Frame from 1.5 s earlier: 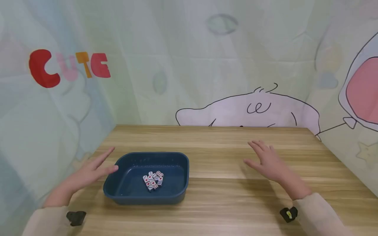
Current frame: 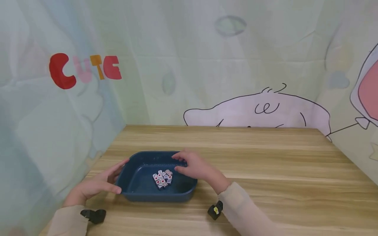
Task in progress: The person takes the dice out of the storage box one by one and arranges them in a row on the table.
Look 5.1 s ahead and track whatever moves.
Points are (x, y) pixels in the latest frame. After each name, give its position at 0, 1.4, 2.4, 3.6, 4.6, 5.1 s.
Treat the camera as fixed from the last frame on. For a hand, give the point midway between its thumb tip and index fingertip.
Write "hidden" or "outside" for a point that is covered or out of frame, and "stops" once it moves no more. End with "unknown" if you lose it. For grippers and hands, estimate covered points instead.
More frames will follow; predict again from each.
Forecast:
small white die: hidden hidden (169, 182) (203, 152) (212, 165) (212, 165)
right hand: (167, 163) (163, 181) (163, 183) (196, 154) (206, 166) (206, 167)

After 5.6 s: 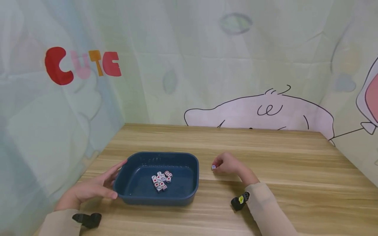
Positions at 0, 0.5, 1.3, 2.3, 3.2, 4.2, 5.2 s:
small white die: (164, 187) (164, 187) (164, 187) (164, 187) (164, 187) (189, 157) (224, 158)
right hand: (206, 169) (196, 151) (157, 176) (159, 187) (160, 188) (181, 157) (215, 158)

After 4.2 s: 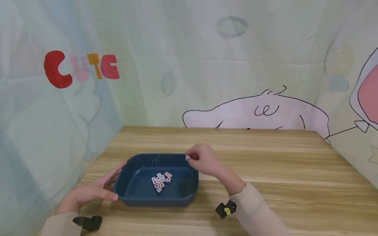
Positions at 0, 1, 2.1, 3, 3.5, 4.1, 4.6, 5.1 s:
small white die: (188, 157) (222, 158) (218, 167) stops
right hand: (180, 157) (214, 158) (211, 167) (210, 169) (208, 157) (180, 156) (164, 165) (160, 176)

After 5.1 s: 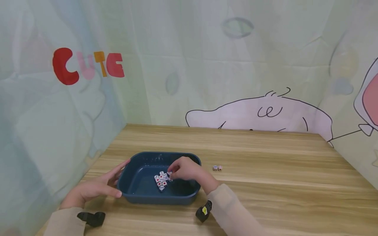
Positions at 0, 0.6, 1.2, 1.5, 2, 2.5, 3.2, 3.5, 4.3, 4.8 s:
small white die: (171, 179) (171, 178) (171, 179) (171, 178) (172, 169) (182, 159) (210, 150) (221, 153) (228, 160) (226, 165)
right hand: (163, 174) (164, 178) (164, 179) (164, 178) (165, 170) (175, 159) (202, 151) (212, 153) (219, 160) (218, 165)

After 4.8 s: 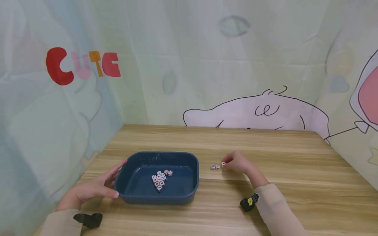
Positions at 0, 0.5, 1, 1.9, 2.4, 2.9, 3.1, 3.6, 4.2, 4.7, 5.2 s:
right hand: (216, 164) (215, 167) (215, 168) (216, 157) (200, 145) (176, 152) (169, 155) (164, 165) (163, 170) (164, 173) (164, 174)

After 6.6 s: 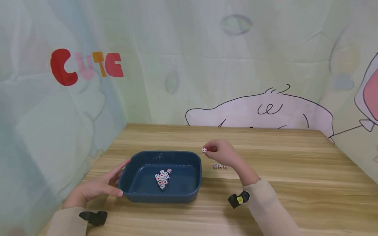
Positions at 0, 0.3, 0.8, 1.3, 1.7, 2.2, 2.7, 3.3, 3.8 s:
small white die: (204, 150) (215, 149) (227, 152) (232, 156) (232, 161) (231, 164) stops
right hand: (197, 151) (207, 151) (219, 153) (224, 157) (226, 162) stops

